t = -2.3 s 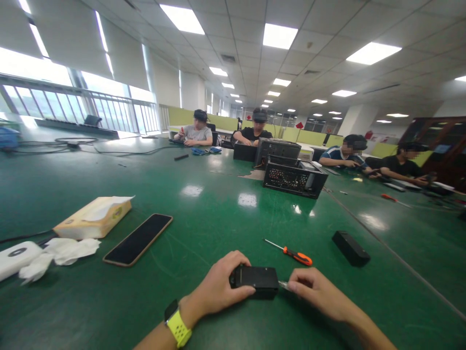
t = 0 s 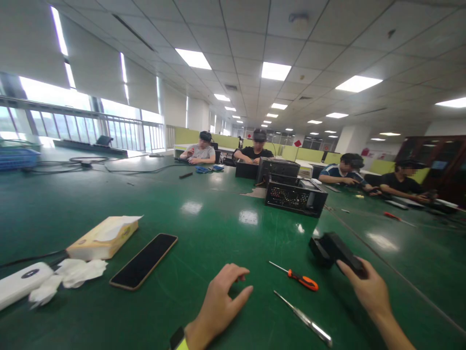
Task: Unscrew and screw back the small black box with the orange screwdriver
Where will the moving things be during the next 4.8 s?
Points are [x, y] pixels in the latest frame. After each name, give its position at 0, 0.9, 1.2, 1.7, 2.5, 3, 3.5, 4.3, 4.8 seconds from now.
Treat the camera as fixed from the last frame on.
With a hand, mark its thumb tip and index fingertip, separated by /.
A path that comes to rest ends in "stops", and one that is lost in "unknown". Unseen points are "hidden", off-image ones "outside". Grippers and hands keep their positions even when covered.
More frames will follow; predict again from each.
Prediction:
small black box: [342, 253] [262, 312] [263, 316] stops
orange and black screwdriver: [296, 277] [304, 269] [311, 275] [282, 272] [281, 280] [283, 281] [283, 283] [290, 286] [289, 280]
left hand: [250, 288]/[251, 276] [266, 325]/[261, 302] [269, 336]/[261, 303] [264, 328]/[260, 302] [266, 328]/[265, 302] stops
right hand: [340, 263]/[347, 261] [314, 266]/[309, 267] [321, 253]/[315, 252] [284, 247]/[280, 243] [283, 255]/[281, 253] [284, 258]/[282, 255] [282, 259]/[281, 257] [283, 260]/[283, 252] [289, 264]/[283, 249]

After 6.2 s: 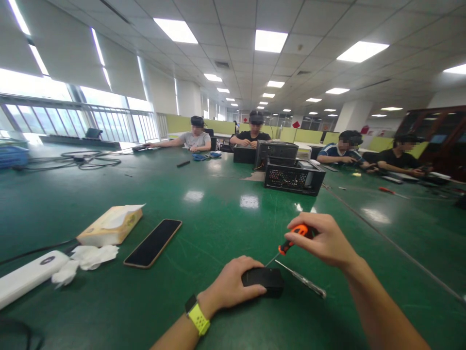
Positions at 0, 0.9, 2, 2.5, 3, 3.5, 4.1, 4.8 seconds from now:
orange and black screwdriver: [285, 247] [274, 257] [278, 258] [280, 263] [278, 263] [277, 260] [274, 257] [279, 261]
right hand: [286, 237]/[288, 235] [280, 252]/[273, 240] [285, 251]/[278, 238] [280, 255]/[276, 242] [282, 255]/[274, 236] [280, 257]/[277, 245] [282, 254]/[275, 240] [283, 257]/[282, 251]

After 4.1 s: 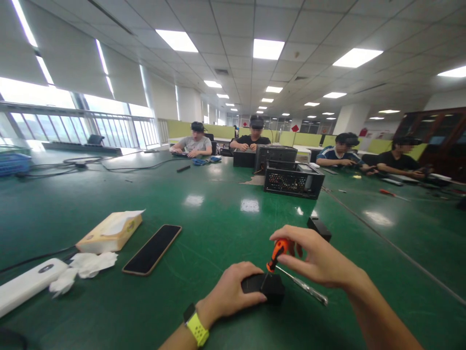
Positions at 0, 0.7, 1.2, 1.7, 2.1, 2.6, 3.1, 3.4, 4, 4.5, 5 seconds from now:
orange and black screwdriver: [272, 262] [277, 267] [280, 271] [279, 266] [277, 268] [289, 228] [294, 256] stops
clear-handled tester screwdriver: [305, 287] [305, 287] [305, 287] [305, 287] [305, 287] [305, 287] [304, 285] [306, 278] [298, 287] [291, 288] [303, 285]
right hand: [280, 260]/[273, 246] [282, 262]/[281, 257] [283, 261]/[277, 256] [283, 255]/[280, 253] [285, 258]/[282, 255] [300, 231]/[300, 231] [299, 272]/[304, 272] [306, 285]/[303, 286] [295, 290]/[295, 292] [286, 293]/[289, 297] [301, 285]/[299, 286]

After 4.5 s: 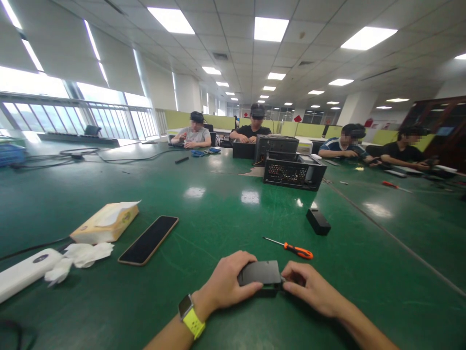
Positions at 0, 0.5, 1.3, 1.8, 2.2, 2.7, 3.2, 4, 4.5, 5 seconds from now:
small black box: [259, 277] [259, 279] [257, 280] [258, 280] [257, 281] [257, 281] [257, 281] [335, 221] [352, 235] [354, 238]
clear-handled tester screwdriver: [288, 281] [300, 277] [301, 282] stops
left hand: [260, 288]/[259, 268] [262, 290]/[261, 270] [260, 297]/[259, 270] [260, 298]/[259, 270] [258, 300]/[260, 267] [258, 304]/[259, 268] [253, 310]/[255, 265] [250, 265]/[249, 248] [255, 274]/[253, 256] [253, 275]/[253, 256]
right hand: [283, 285]/[285, 289] [298, 276]/[296, 278] [271, 293]/[266, 268] [268, 296]/[265, 270] [272, 293]/[267, 271] [272, 291]/[268, 271] [272, 293]/[267, 269] [341, 232]/[347, 229] [345, 232]/[361, 234] [318, 222]/[327, 225]

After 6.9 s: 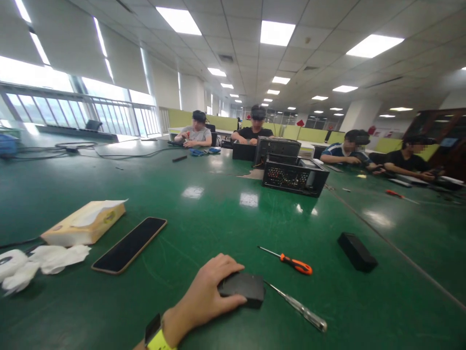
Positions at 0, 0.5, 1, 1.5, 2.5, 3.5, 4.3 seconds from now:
orange and black screwdriver: [288, 261] [288, 261] [288, 261] [279, 258] [284, 258] stops

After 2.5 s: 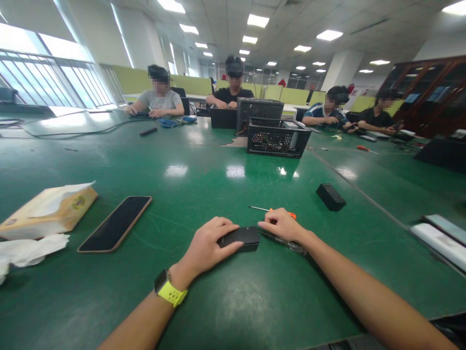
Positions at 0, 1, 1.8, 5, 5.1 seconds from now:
right hand: [259, 224]/[272, 231] [271, 216]/[270, 210] [266, 213]/[268, 210] stops

